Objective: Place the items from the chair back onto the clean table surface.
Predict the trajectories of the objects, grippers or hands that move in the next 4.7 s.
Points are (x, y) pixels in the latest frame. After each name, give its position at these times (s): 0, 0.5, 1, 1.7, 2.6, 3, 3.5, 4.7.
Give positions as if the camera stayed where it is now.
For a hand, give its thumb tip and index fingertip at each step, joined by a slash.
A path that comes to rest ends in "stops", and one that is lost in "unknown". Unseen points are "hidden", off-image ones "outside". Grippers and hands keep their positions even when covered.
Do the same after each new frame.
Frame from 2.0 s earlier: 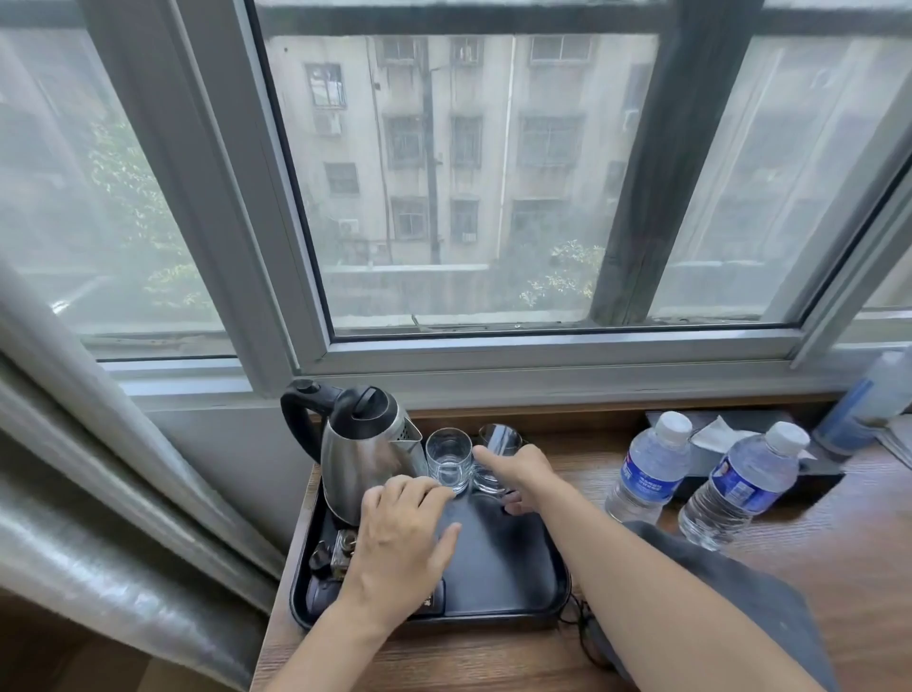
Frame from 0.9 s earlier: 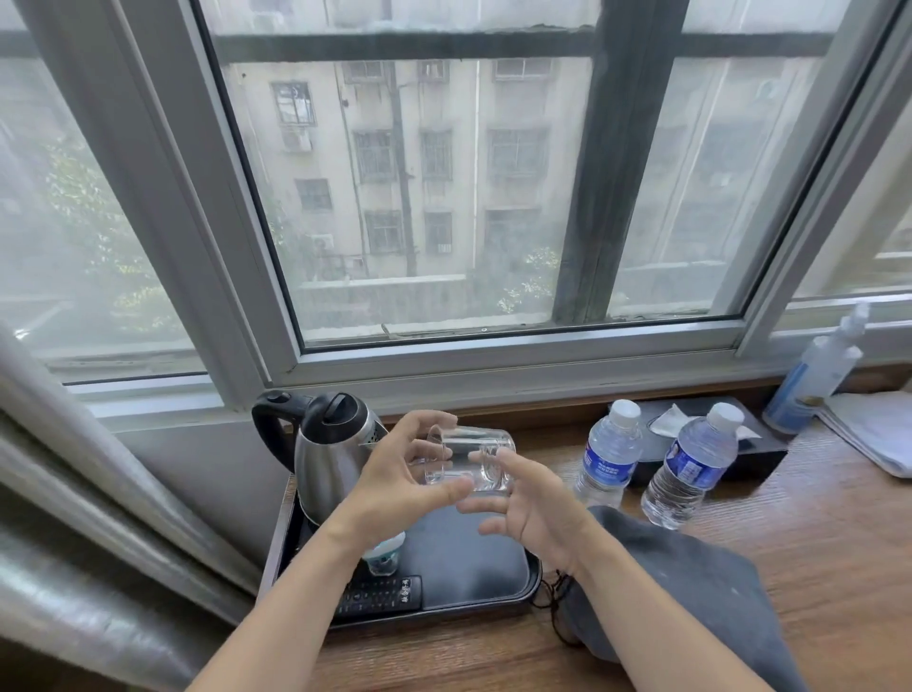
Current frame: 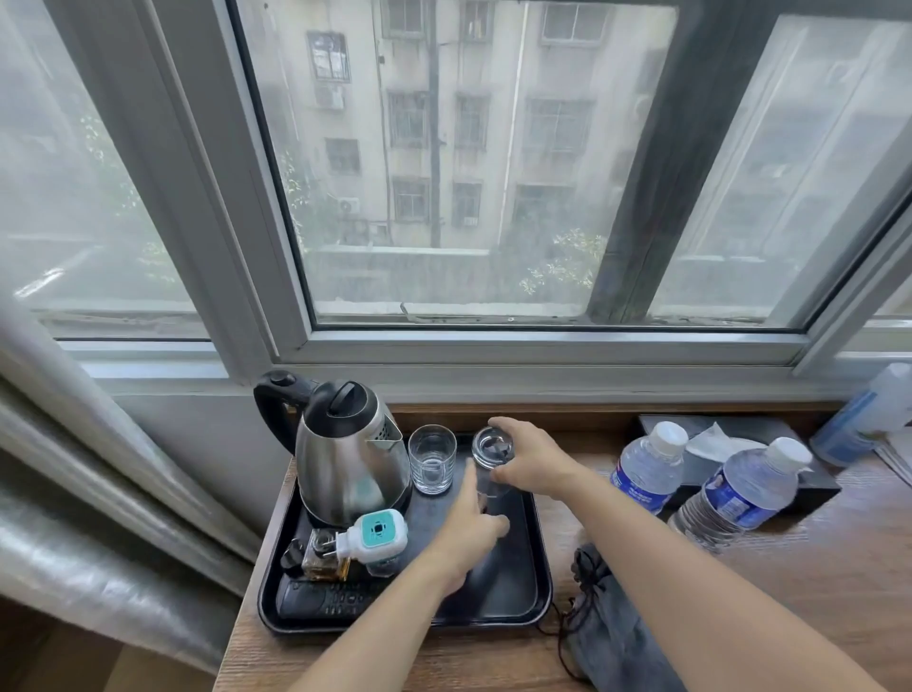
clear drinking glass: (432, 458) (432, 458) (434, 458) (465, 474) (491, 495) (455, 488) (439, 455) (438, 449)
left hand: (494, 533)/(473, 463) (509, 513)/(473, 453) (468, 547)/(423, 499) (486, 486)/(437, 433) (462, 571)/(459, 483) (463, 578)/(434, 491) (469, 529)/(425, 455) (486, 571)/(476, 514)
right hand: (496, 476)/(492, 420) (478, 465)/(477, 407) (428, 475)/(438, 433) (457, 511)/(454, 443) (484, 515)/(480, 453) (456, 502)/(440, 450) (447, 464)/(423, 421) (515, 559)/(507, 509)

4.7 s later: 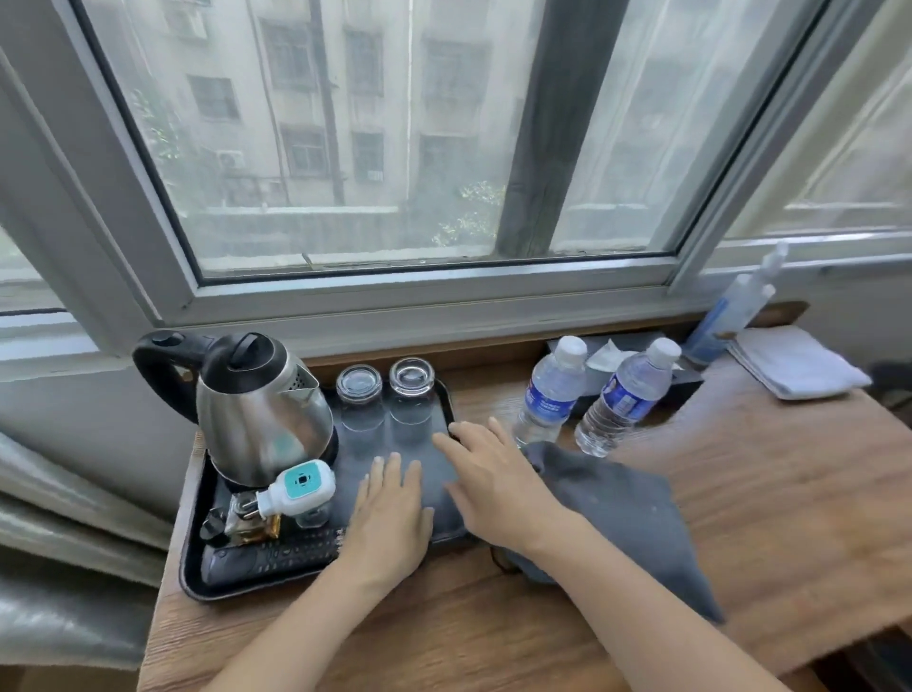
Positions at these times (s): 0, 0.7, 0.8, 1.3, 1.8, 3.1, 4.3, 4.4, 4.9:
gray drawstring hair dryer bag: (613, 521) (614, 533) (618, 533) (619, 529) (586, 566) (566, 510) (423, 401) (419, 389) (408, 375)
left hand: (426, 502)/(411, 453) (516, 528)/(524, 511) (529, 524)/(525, 496) (560, 528)/(531, 506) (492, 590)/(478, 573) (474, 527)/(436, 451) (402, 343)/(403, 340) (399, 333)/(401, 327) (388, 337)/(387, 330)
right hand: (451, 484)/(439, 441) (580, 593)/(590, 506) (584, 613)/(585, 515) (600, 639)/(576, 540) (582, 688)/(547, 573) (590, 561)/(584, 484) (442, 383)/(454, 365) (442, 372)/(448, 358) (437, 377)/(442, 357)

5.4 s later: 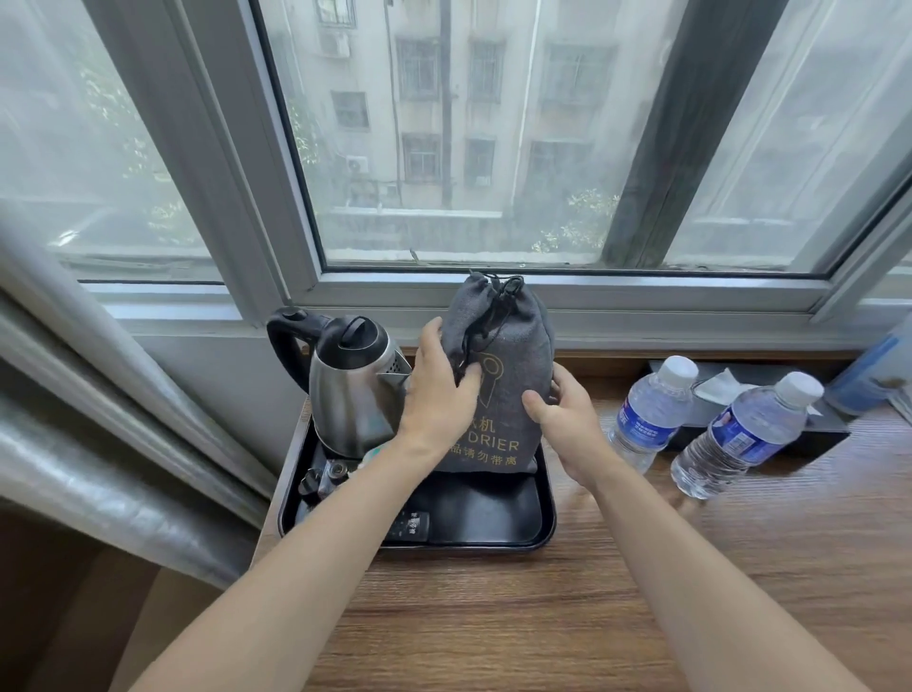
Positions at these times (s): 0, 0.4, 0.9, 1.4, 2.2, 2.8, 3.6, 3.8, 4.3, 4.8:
gray drawstring hair dryer bag: (494, 381) (490, 386) (484, 396) stops
water bottle with blue label: (650, 418) (650, 418) (650, 418) (650, 418) (579, 455) (447, 487) (453, 483) (454, 482) (460, 467) (461, 464)
left hand: (474, 365)/(447, 324) (466, 439)/(470, 374) (463, 440)/(437, 375) (532, 477)/(534, 420) (515, 496)/(511, 438) (465, 529)/(447, 482) (476, 511)/(438, 462) (477, 508)/(438, 471) (478, 514)/(438, 478) (490, 552)/(430, 501)
right hand: (526, 394)/(524, 366) (512, 397)/(555, 334) (511, 402)/(552, 346) (621, 482)/(668, 465) (542, 498)/(551, 449) (448, 531)/(444, 476) (452, 438)/(455, 414) (449, 442)/(455, 414) (708, 381)/(721, 344) (753, 415)/(782, 392)

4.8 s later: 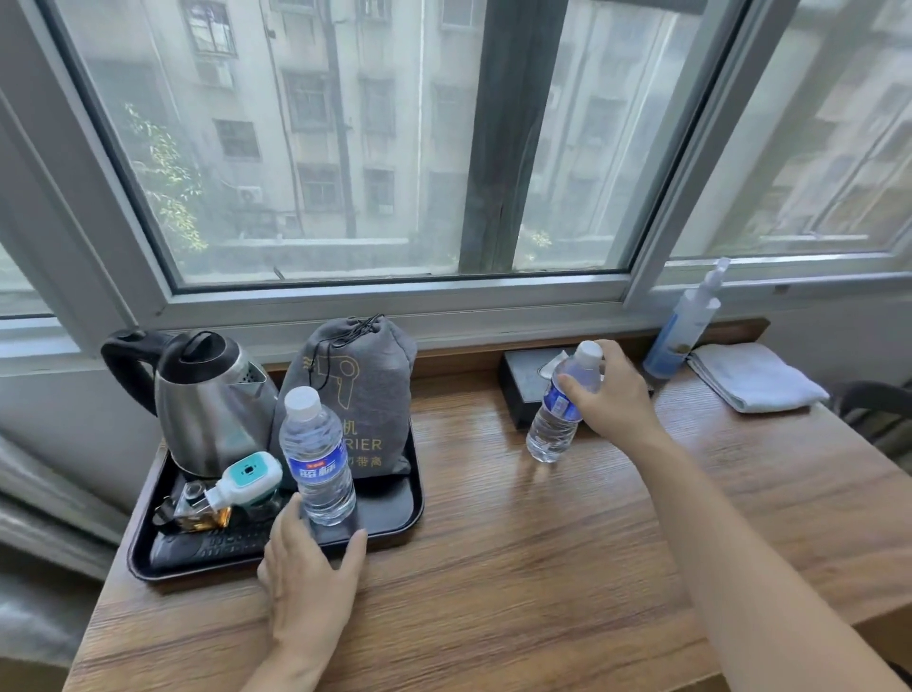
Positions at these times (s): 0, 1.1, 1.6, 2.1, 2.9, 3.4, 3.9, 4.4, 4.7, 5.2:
water bottle with blue label: (564, 402) (375, 457) (384, 452) (386, 451) (379, 460) stops
black tissue box: (549, 380) (549, 380) (549, 380) (549, 380) (549, 380) (549, 380) (549, 380) (549, 380) (549, 380) (706, 326)
left hand: (362, 542)/(299, 505) (405, 490)/(363, 477) (408, 490)/(361, 476) (407, 493)/(363, 489) (348, 501)/(315, 473) (346, 510)/(318, 481) (340, 543)/(307, 502) (480, 525)/(480, 486) (541, 428)/(526, 388) (563, 412)/(543, 371)
right hand: (560, 379)/(580, 359) (390, 441)/(352, 409) (368, 427)/(380, 402) (366, 442)/(372, 412) (381, 493)/(383, 430) (378, 518)/(387, 472) (392, 517)/(416, 493) (511, 492)/(531, 486) (617, 427)/(625, 405) (613, 403)/(610, 364)

